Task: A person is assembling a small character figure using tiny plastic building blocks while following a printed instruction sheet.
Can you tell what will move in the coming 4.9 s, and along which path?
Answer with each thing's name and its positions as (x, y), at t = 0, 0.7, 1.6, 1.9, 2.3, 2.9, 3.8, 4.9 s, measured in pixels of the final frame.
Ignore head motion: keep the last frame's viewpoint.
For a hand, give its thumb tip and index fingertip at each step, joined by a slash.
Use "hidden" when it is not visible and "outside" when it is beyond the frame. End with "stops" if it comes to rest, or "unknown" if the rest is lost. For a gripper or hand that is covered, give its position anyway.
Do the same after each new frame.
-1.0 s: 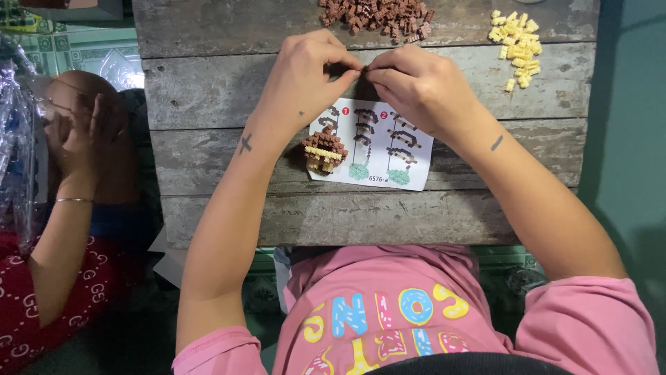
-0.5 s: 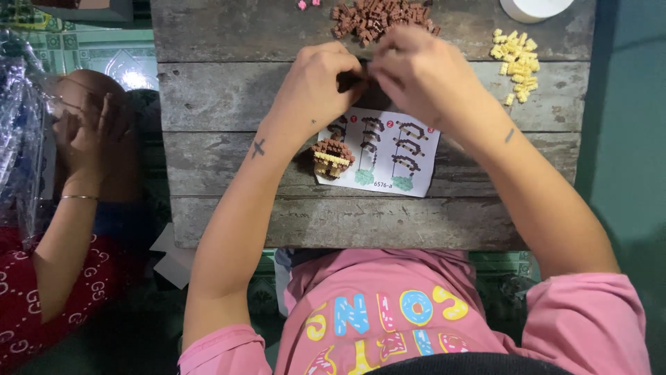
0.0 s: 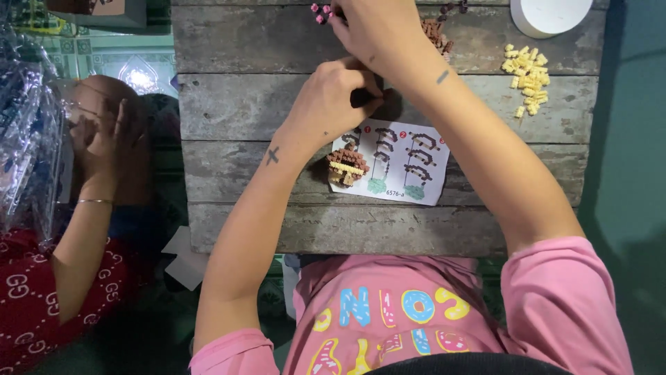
small brown block assembly: (385, 87) (390, 95) (392, 94) (391, 92) (394, 92) (393, 95) hidden (396, 96)
tiny pink block: hidden (421, 98) (409, 98) (401, 96) (396, 94) hidden hidden hidden
tiny pink block: (327, 9) (327, 9) (327, 9) (327, 9) (327, 9) (327, 9) hidden (396, 102)
left hand: (376, 100)/(376, 99) (381, 105)/(381, 102) (383, 100)/(383, 105) (384, 101)/(384, 103) (383, 101)/(384, 104) (382, 102)/(383, 103) (385, 106)/(385, 106) (387, 105)/(388, 108)
right hand: (335, 11)/(353, 23) (425, 95)/(424, 92) (415, 103)/(412, 102) (407, 100)/(403, 103) (405, 98)/(400, 102) (404, 104)/(401, 103) (378, 30)/(373, 34) (407, 105)/(405, 107)

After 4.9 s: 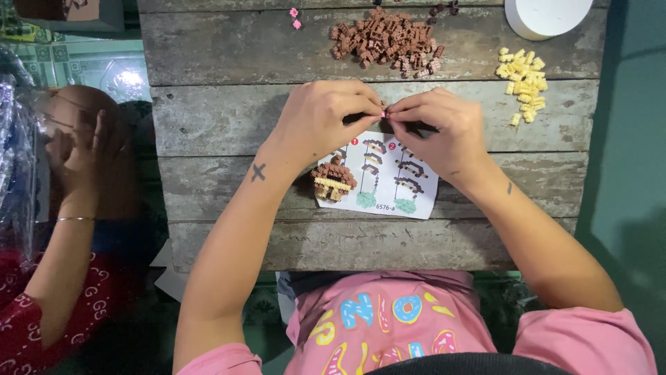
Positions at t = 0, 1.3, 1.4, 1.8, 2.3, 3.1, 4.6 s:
small yellow block: hidden hidden hidden hidden (485, 58) (404, 107) (394, 118)
right hand: (395, 115)/(392, 118) (393, 121)/(390, 120) (406, 113)/(402, 110) (516, 54)/(519, 47) (492, 58)/(493, 60) (408, 116)/(407, 116) (415, 2)/outside

